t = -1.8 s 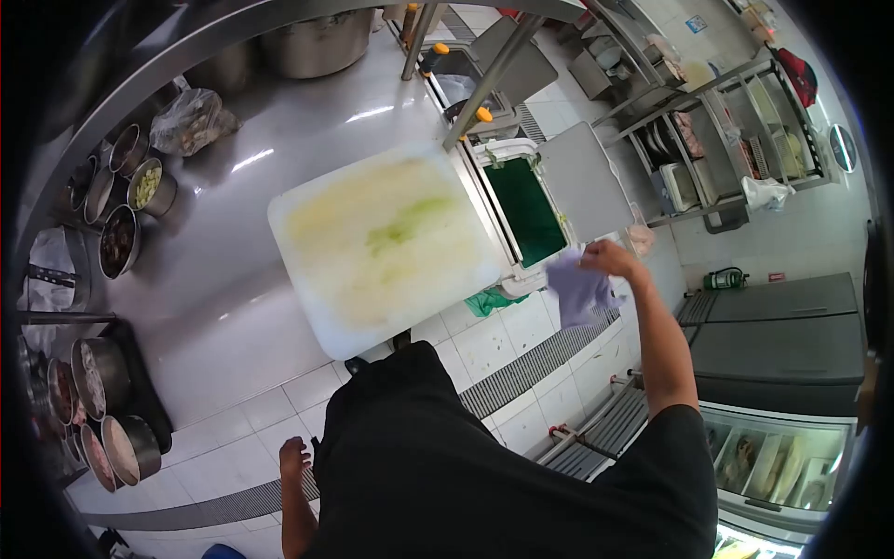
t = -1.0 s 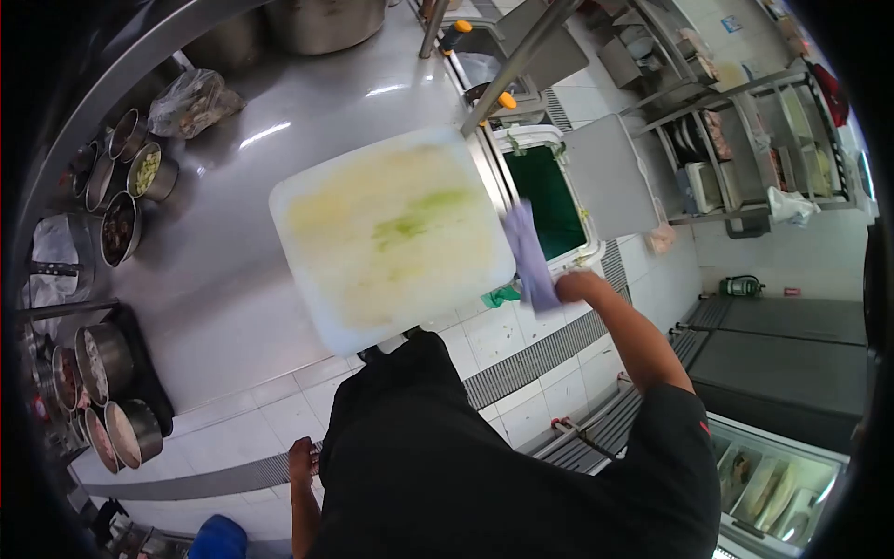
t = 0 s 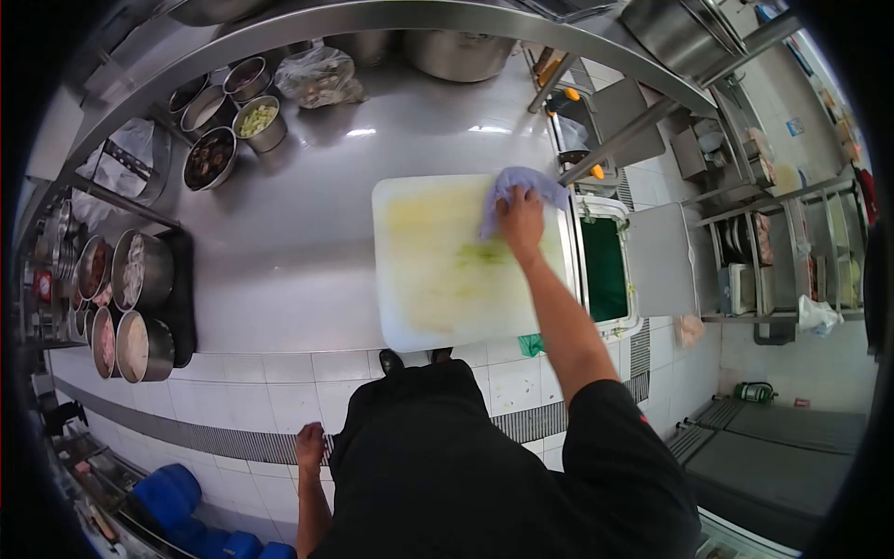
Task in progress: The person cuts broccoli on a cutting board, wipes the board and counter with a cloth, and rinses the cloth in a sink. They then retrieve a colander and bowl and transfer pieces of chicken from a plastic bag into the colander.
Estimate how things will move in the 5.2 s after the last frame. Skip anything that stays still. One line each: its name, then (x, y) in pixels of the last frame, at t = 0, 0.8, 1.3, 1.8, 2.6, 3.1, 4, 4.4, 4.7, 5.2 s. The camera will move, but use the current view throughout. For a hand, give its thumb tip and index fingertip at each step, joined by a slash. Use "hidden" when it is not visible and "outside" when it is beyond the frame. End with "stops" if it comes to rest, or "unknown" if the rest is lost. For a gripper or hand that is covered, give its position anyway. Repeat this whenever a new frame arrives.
purple cloth: (522, 191) (553, 132) (542, 151) (285, 250) (329, 161) (228, 418) (299, 319) (437, 249) (613, 337) (547, 256)
left hand: (317, 423)/(319, 420) (555, 151)/(543, 134) (542, 169)/(534, 130) (302, 280)/(279, 254) (372, 172)/(363, 148) (210, 394)/(213, 395) (297, 324)/(292, 310) (462, 256)/(454, 238) (612, 352)/(618, 333) (398, 313)/(377, 296)
right hand: (493, 209)/(507, 194) (583, 347)/(579, 345) (574, 362)/(572, 361) (544, 398)/(540, 399) (549, 391)/(546, 394) (534, 365)/(530, 366) (529, 443)/(526, 441) (585, 442)/(581, 439) (621, 387)/(607, 380) (553, 247)/(560, 228)

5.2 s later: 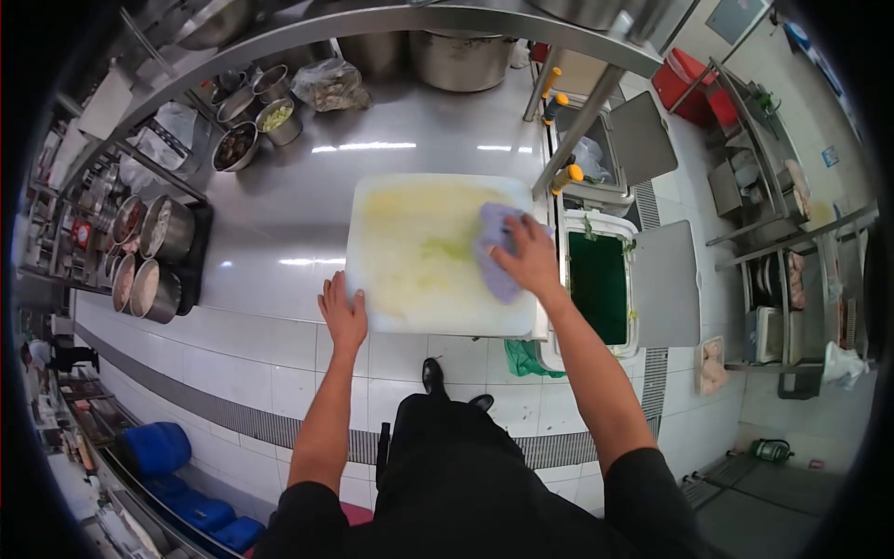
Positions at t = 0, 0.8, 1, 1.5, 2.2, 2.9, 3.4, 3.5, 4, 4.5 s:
purple cloth: (499, 249) (432, 236) (401, 174) (485, 224) (485, 195) (578, 228) (418, 252) (420, 252) (439, 258) (589, 302)
yellow-handled knife: (568, 176) (568, 176) (568, 176) (568, 176) (568, 176) (568, 176) (565, 176) (576, 181) (687, 325) (582, 344)
left hand: (356, 292)/(341, 274) (354, 289)/(338, 270) (353, 288)/(338, 271) (349, 290)/(339, 271) (350, 292)/(339, 271) (356, 294)/(342, 272) (454, 263)/(447, 241) (454, 263)/(447, 242) (438, 256)/(423, 235) (604, 314)/(602, 297)
right hand: (505, 240)/(516, 222) (433, 236)/(444, 222) (397, 176)/(404, 169) (482, 218)/(490, 215) (471, 181)/(485, 182) (569, 210)/(576, 216) (569, 166)/(579, 167) (591, 171)/(597, 173) (665, 355)/(654, 357) (567, 354)/(586, 348)

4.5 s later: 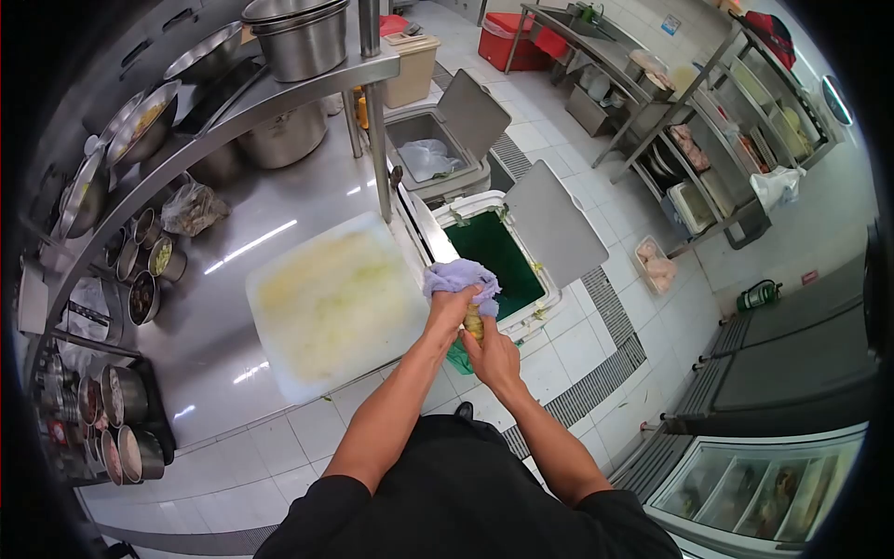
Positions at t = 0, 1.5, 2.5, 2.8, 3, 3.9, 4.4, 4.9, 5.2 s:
purple cloth: (462, 282) (395, 301) (260, 269) (337, 358) (488, 326) (630, 184) (590, 159) (563, 129) (552, 75)
yellow-handled knife: (472, 320) (411, 194) (411, 194) (411, 194) (411, 194) (411, 194) (411, 194) hidden hidden
left hand: (480, 285)/(474, 271) (383, 302)/(392, 290) (269, 294)/(266, 280) (358, 374)/(348, 355) (487, 344)/(479, 329) (630, 176)/(624, 177) (586, 148)/(580, 148) (553, 114)/(548, 113) (548, 67)/(544, 72)
right hand: (465, 335)/(482, 321) (473, 242)/(460, 255) (554, 447)/(551, 450) (580, 428)/(577, 430) (592, 402)/(589, 406) (687, 332)/(683, 337) (673, 276)/(670, 281) (633, 129)/(631, 133) (597, 88)/(594, 94)

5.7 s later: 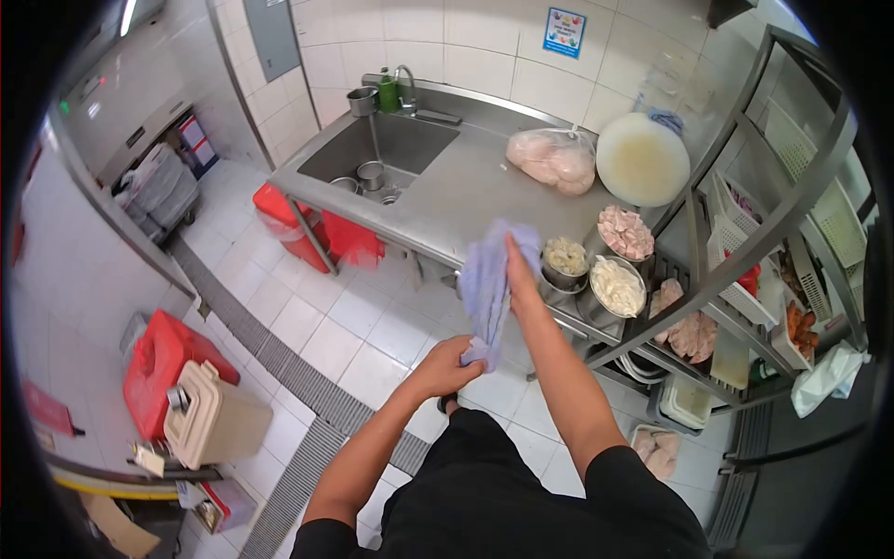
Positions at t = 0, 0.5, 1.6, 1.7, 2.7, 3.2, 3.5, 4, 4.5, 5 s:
purple cloth: (492, 286) (492, 222) (461, 186) (452, 174) (390, 130) (390, 120) stops
left hand: (482, 361)/(479, 354) (445, 253)/(450, 244) (425, 186)/(428, 186) (422, 179)/(425, 177) (385, 118)/(388, 120) (385, 113)/(388, 112) (389, 108)/(391, 112) (388, 106)/(389, 107) (390, 108)/(389, 111) (386, 106)/(396, 109)
right hand: (509, 234)/(496, 241) (489, 203)/(509, 194) (510, 181)/(526, 181) (489, 164)/(503, 161) (391, 116)/(401, 123) (390, 113)/(396, 118) (392, 105)/(397, 107) (397, 99)/(396, 98) (398, 96)/(398, 98) (391, 105)/(401, 106)

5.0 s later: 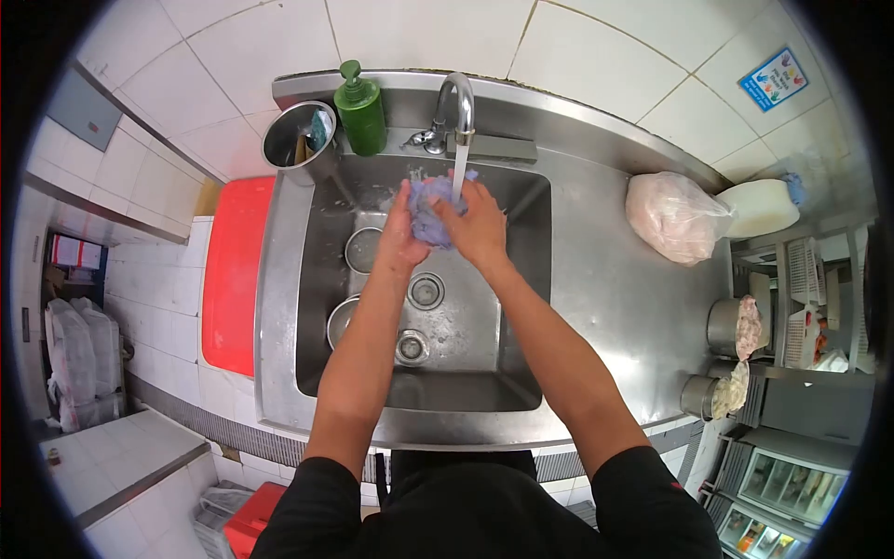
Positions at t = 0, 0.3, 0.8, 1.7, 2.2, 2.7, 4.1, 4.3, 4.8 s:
purple cloth: (433, 210) (432, 178) (424, 188) (448, 222) (437, 213) (454, 189) (435, 196) (453, 219) (432, 209)
left hand: (410, 182)/(436, 181) (425, 178)/(440, 174) (437, 178)/(437, 180) (462, 179)/(459, 183) (428, 186)/(434, 161) (438, 159)/(446, 161) (452, 185)/(447, 179) (450, 209)/(457, 196) (416, 197)/(414, 175)
right hand: (442, 196)/(454, 177) (421, 190)/(441, 145) (429, 166)/(428, 165) (468, 190)/(467, 186) (436, 175)/(441, 184) (474, 191)/(462, 190) (438, 169)/(447, 175) (431, 173)/(432, 175) (429, 188)/(434, 173)

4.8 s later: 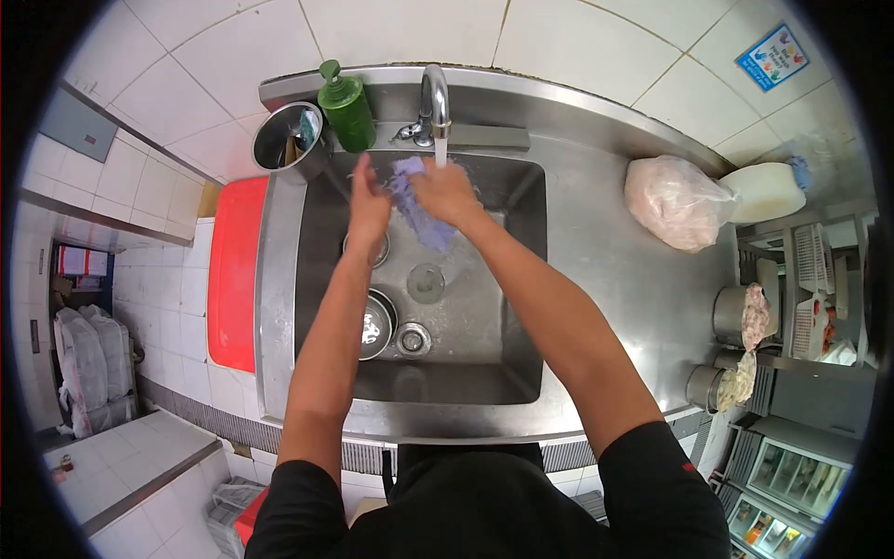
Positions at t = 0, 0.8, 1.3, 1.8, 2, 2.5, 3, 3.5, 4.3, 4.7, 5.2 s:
purple cloth: (419, 203) (421, 187) (480, 201) (505, 225) (482, 287) (637, 304) (660, 316) (676, 331) (678, 347) (675, 353) (630, 334)
plastic bag of chicken: (676, 203) (676, 203) (676, 203) (676, 203) (676, 203) (676, 203) (676, 203) (684, 207) (659, 197) stops
chrome faucet handle: (404, 134) (404, 134) (404, 134) (404, 134) (404, 134) (421, 132) (469, 133) hidden hidden hidden hidden
left hand: (403, 192)/(400, 170) (433, 214)/(436, 178) (465, 192)/(472, 179) (519, 235)/(517, 234) (472, 266)/(470, 260) (403, 132)/(400, 130) (543, 248)/(543, 238) (684, 202)/(677, 189) (646, 212)/(636, 183) (660, 353)/(669, 328) (623, 332)/(615, 324)
right hand: (415, 182)/(420, 167) (453, 169)/(433, 167) (474, 203)/(480, 199) (515, 228)/(518, 217) (489, 301)/(495, 286) (628, 313)/(628, 312) (665, 317)/(663, 326) (677, 337)/(675, 343) (680, 355)/(678, 354) (683, 373)/(680, 367) (589, 520)/(584, 521)

